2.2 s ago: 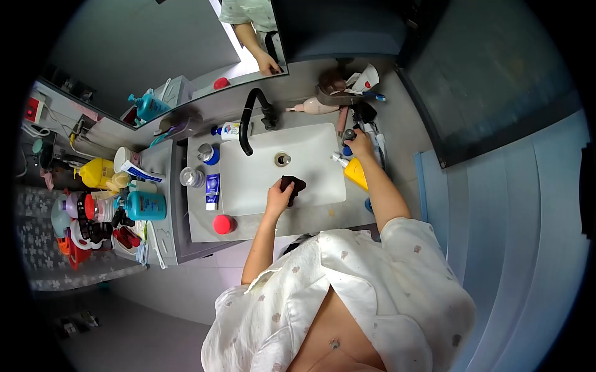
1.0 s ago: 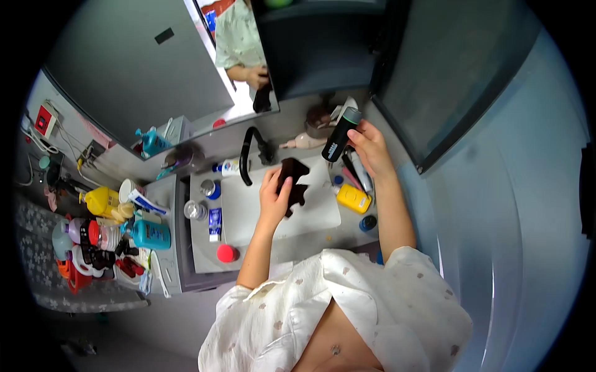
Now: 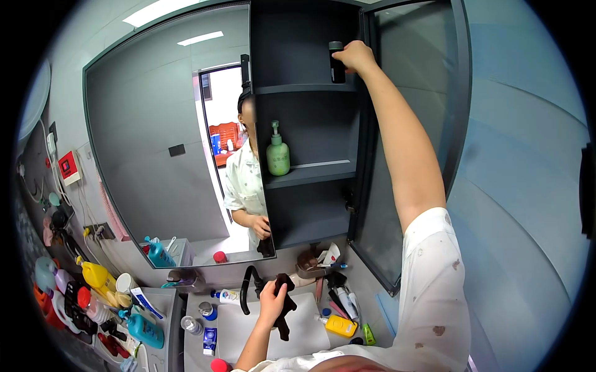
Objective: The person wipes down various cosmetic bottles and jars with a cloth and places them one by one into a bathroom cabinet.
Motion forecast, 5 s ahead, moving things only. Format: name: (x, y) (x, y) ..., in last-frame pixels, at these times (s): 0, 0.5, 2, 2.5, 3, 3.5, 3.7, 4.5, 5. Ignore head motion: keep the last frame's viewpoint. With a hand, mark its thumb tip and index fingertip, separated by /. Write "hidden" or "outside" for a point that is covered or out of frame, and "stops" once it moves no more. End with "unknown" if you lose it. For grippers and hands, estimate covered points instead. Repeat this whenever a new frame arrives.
dark brown cloth: (284, 303) (286, 297) hidden (278, 330) (278, 339) (283, 335) (284, 334) (290, 333) (292, 331)
right hand: (332, 54)/(340, 57) (327, 67)/(343, 58) unknown

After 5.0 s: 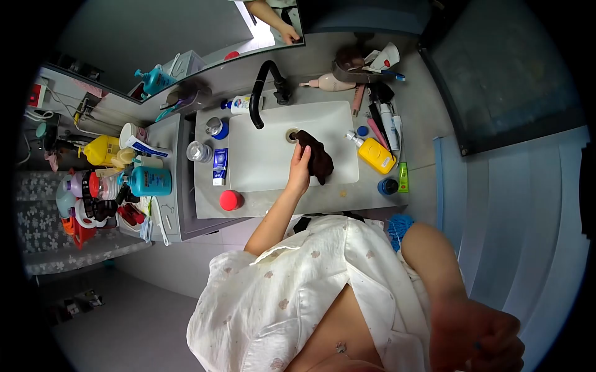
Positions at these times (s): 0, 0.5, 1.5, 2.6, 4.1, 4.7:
dark brown cloth: (317, 157) (316, 155) (310, 156) (306, 152) (284, 195) (284, 195)
white spray bottle with blue logo: (389, 127) (389, 127) (388, 115) (396, 120) (284, 143) (274, 142)
left hand: (305, 146)/(306, 135) (304, 143)/(303, 132) (298, 144)/(296, 134) (300, 142)/(306, 134) (291, 157)/(277, 142) (262, 136)/(266, 135)

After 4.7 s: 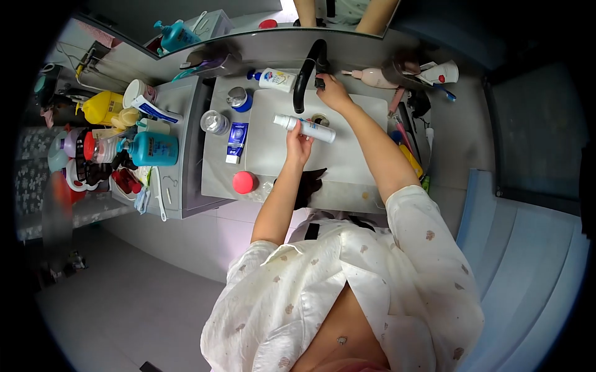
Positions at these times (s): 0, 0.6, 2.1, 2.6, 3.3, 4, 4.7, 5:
white spray bottle with blue logo: (306, 129) (304, 119) (279, 113) (288, 110) (288, 112) (314, 116) (324, 123) (303, 121)
left hand: (294, 121)/(297, 119) (294, 113)/(296, 110) (274, 100)/(275, 102) (279, 96)/(278, 96) (275, 98)/(276, 100) (317, 104)/(314, 104) (311, 92)/(308, 94) (288, 103)/(274, 101)
right hand: (318, 89)/(318, 76) (319, 100)/(320, 85) (285, 127)/(283, 119) (305, 121)/(302, 117) (312, 106)/(304, 119) (325, 117)/(320, 122) (340, 128)/(334, 135) (321, 117)/(321, 122)

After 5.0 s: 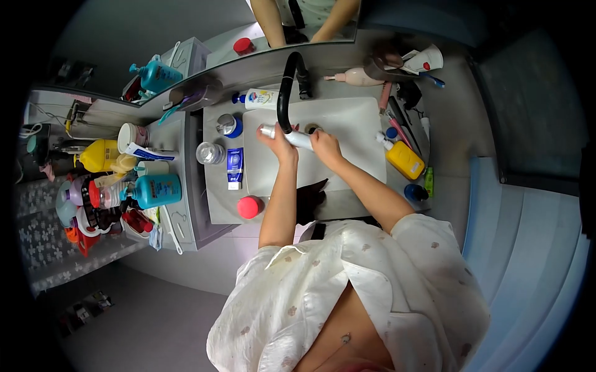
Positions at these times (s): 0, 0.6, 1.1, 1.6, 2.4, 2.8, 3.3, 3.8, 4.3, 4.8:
dark brown cloth: (309, 198) (309, 198) (309, 198) (309, 198) (306, 208) (304, 207) (327, 195) (335, 177) (347, 208) (333, 142)
white spray bottle with blue logo: (294, 138) (267, 140) (285, 130) (315, 143) (349, 143) (347, 147) (328, 146) (332, 135) (341, 136) (308, 139)
left hand: (276, 122)/(261, 123) (243, 134)/(233, 141) (267, 117)/(248, 120) (304, 126)/(288, 123) (314, 186)/(299, 182) (297, 185)/(293, 183) (321, 193)/(319, 190) (342, 171)/(324, 155) (344, 183)/(338, 158) (316, 129)/(301, 122)
right hand: (311, 130)/(313, 134) (277, 132)/(281, 128) (303, 121)/(305, 140) (295, 96)/(291, 96) (339, 152)/(349, 138) (339, 155)/(346, 138) (323, 162)/(322, 147) (326, 148)/(328, 138) (348, 132)/(333, 125) (342, 158)/(349, 135)

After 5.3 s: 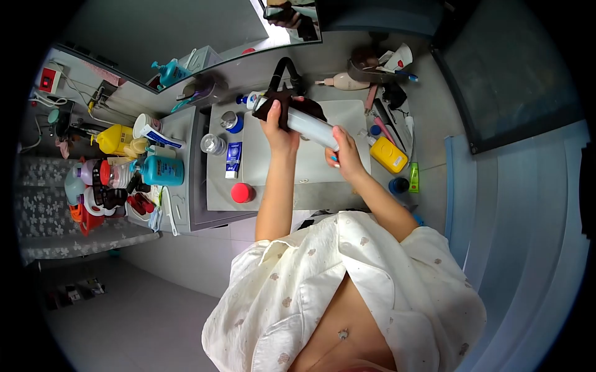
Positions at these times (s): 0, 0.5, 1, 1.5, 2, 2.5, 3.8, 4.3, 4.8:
dark brown cloth: (282, 105) (274, 98) (287, 99) (332, 126) (342, 162) (329, 157) (280, 199) stops
white spray bottle with blue logo: (304, 124) (302, 124) (301, 115) (341, 103) (350, 104) (340, 96) (340, 96) outside hidden
left hand: (277, 103)/(283, 96) (261, 92)/(262, 86) (296, 99)/(293, 91) (342, 130)/(325, 116) (344, 154)/(346, 134) (346, 152)/(337, 137) (306, 167)/(296, 154) (370, 13)/outside unknown
right hand: (332, 129)/(327, 132) (327, 134)/(323, 142) (320, 130)/(325, 130) (338, 105)/(341, 98) (345, 95)/(337, 92) (318, 100)/(337, 90) (358, 75)/(330, 62) outside unknown

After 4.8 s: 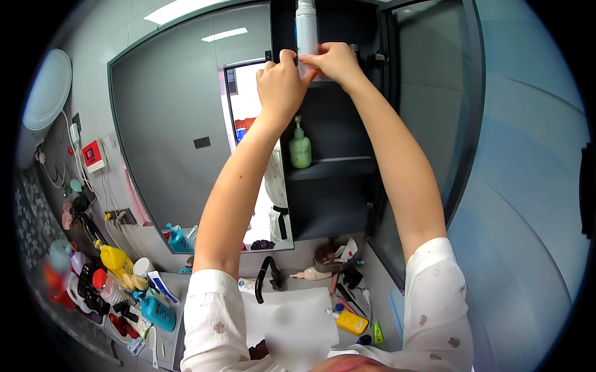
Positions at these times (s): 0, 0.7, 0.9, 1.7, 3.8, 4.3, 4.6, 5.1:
white spray bottle with blue logo: (306, 35) (291, 42) (288, 43) (285, 47) hidden hidden hidden hidden
left hand: (311, 73)/(292, 57) (307, 79)/(296, 69) (311, 82)/(297, 67) (309, 85)/(296, 80) (267, 236)/(268, 233) (293, 334)/(292, 331) (274, 344)/(269, 338) (272, 354)/(267, 345)
right hand: (298, 61)/(310, 57) (288, 61)/(293, 54) (289, 64)/(289, 59) (287, 69)/(292, 54) (334, 144)/(327, 121) (336, 311)/(338, 308) (324, 319)/(326, 312) (301, 276)/(300, 270)

